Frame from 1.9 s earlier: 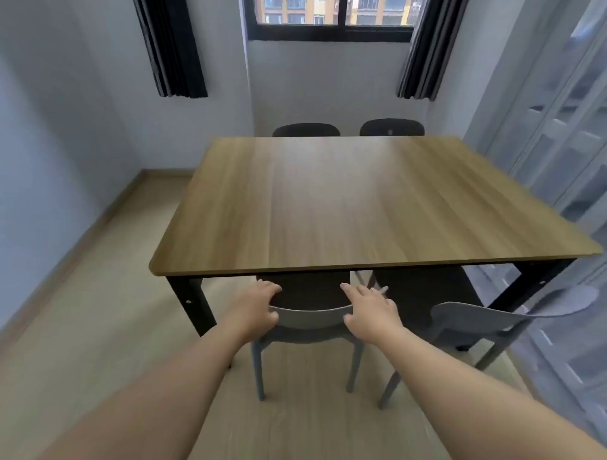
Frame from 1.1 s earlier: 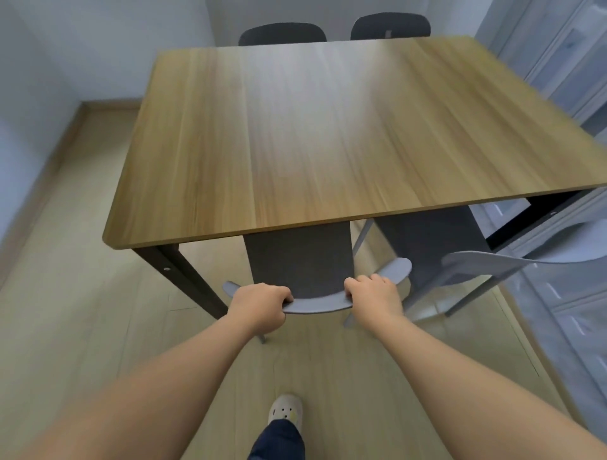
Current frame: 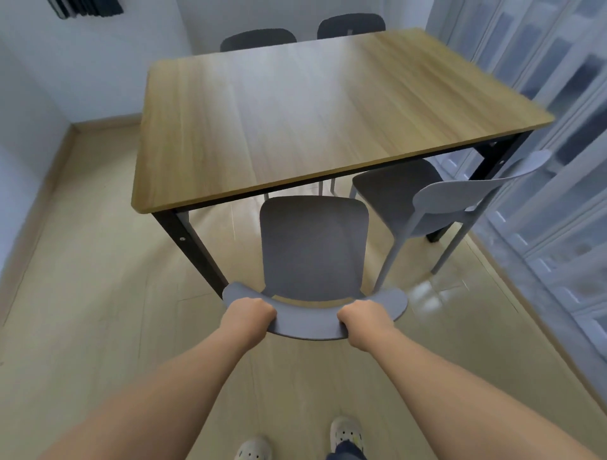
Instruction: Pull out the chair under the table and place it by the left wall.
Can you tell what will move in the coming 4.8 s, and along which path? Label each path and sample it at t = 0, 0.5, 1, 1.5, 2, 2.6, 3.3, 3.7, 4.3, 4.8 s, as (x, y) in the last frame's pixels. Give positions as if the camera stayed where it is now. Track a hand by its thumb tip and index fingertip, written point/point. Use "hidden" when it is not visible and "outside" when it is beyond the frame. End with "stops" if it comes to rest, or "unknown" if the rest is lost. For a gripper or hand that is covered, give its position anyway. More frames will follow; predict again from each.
gray plastic chair: (314, 270) (272, 326) outside outside outside outside outside outside outside outside
left hand: (256, 317)/(260, 316) (193, 349)/(206, 347) outside outside outside outside outside outside outside outside
right hand: (358, 321)/(350, 318) (286, 416)/(285, 404) outside outside outside outside outside outside outside outside

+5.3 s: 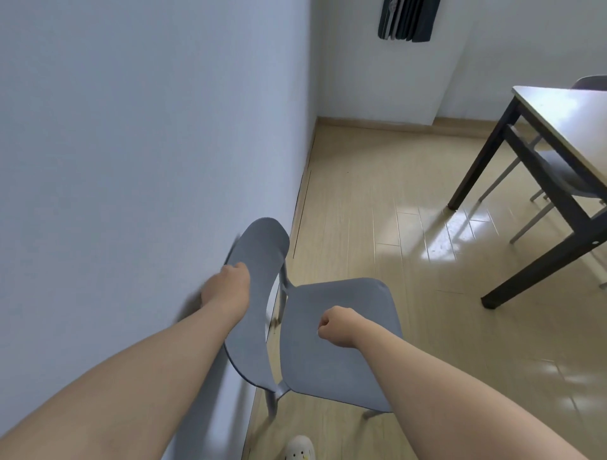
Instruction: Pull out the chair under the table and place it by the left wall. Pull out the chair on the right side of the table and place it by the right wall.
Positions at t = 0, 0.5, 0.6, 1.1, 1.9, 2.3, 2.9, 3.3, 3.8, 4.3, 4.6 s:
gray plastic chair: (303, 324) (406, 379) stops
left hand: (226, 289)/(230, 276) (437, 294)/(433, 285) (495, 312)/(487, 300) outside outside outside outside outside outside outside outside
right hand: (325, 326)/(325, 330) (459, 335)/(446, 340) (519, 345)/(501, 342) outside outside outside outside outside outside outside outside

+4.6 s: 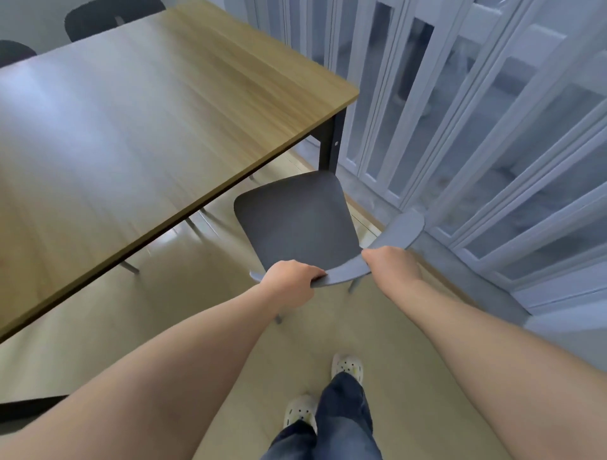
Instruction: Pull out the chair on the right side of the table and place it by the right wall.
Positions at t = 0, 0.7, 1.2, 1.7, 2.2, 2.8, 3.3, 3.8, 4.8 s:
gray plastic chair: (308, 239) (325, 281) (325, 299) (337, 327) (313, 409) outside outside outside outside
left hand: (302, 277)/(326, 273) (310, 410)/(318, 394) (271, 446)/(285, 425) (208, 453)/(231, 442) outside outside outside outside outside
right hand: (386, 264)/(373, 260) (411, 421)/(413, 447) outside/(379, 447) outside outside outside outside outside outside

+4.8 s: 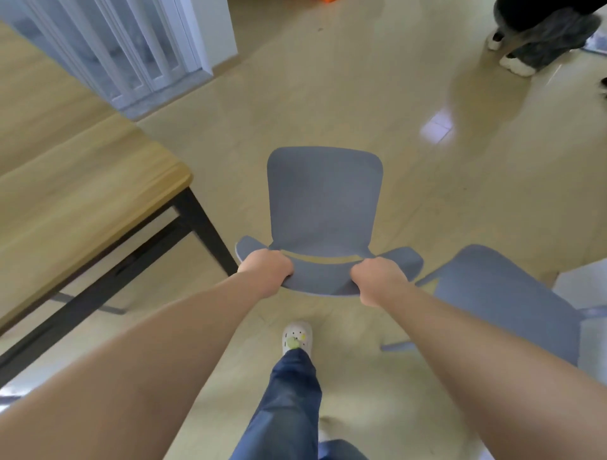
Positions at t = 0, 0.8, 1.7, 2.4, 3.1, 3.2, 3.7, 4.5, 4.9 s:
gray plastic chair: (323, 220) (326, 313) (323, 351) (311, 334) (331, 338) (336, 346) (391, 436) outside outside
left hand: (267, 271)/(279, 276) outside outside outside outside outside outside outside outside
right hand: (369, 279)/(363, 275) outside outside outside outside outside outside outside outside

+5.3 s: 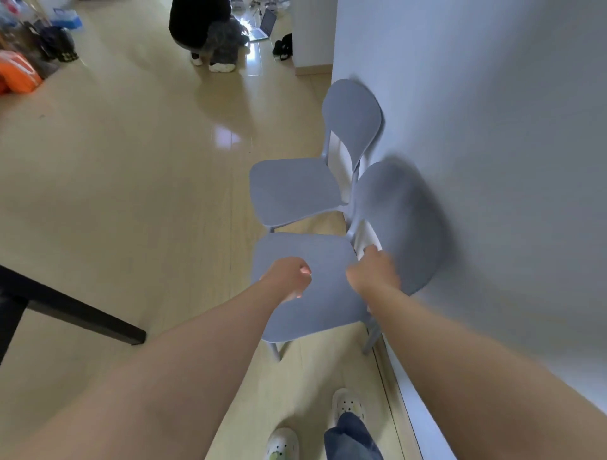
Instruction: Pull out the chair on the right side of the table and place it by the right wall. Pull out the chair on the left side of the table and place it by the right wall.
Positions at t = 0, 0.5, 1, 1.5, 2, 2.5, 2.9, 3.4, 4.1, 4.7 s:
left hand: (295, 276)/(308, 276) (283, 410)/(298, 414) outside unknown
right hand: (359, 265)/(367, 252) (336, 414)/(335, 396) outside outside unknown

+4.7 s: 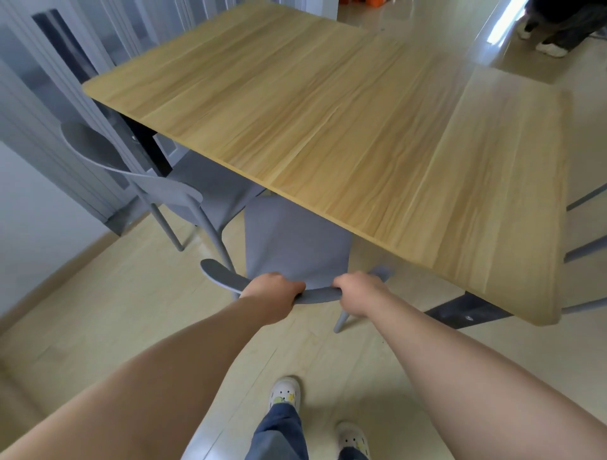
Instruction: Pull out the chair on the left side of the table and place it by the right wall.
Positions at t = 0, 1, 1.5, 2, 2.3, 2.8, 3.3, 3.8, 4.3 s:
gray plastic chair: (298, 258) (296, 307) (304, 342) (323, 377) (355, 416) (385, 432) outside (531, 437) (551, 405)
left hand: (290, 286)/(292, 290) outside outside outside outside outside outside outside outside
right hand: (352, 290)/(340, 292) (390, 451)/(367, 431) outside outside outside outside outside outside outside

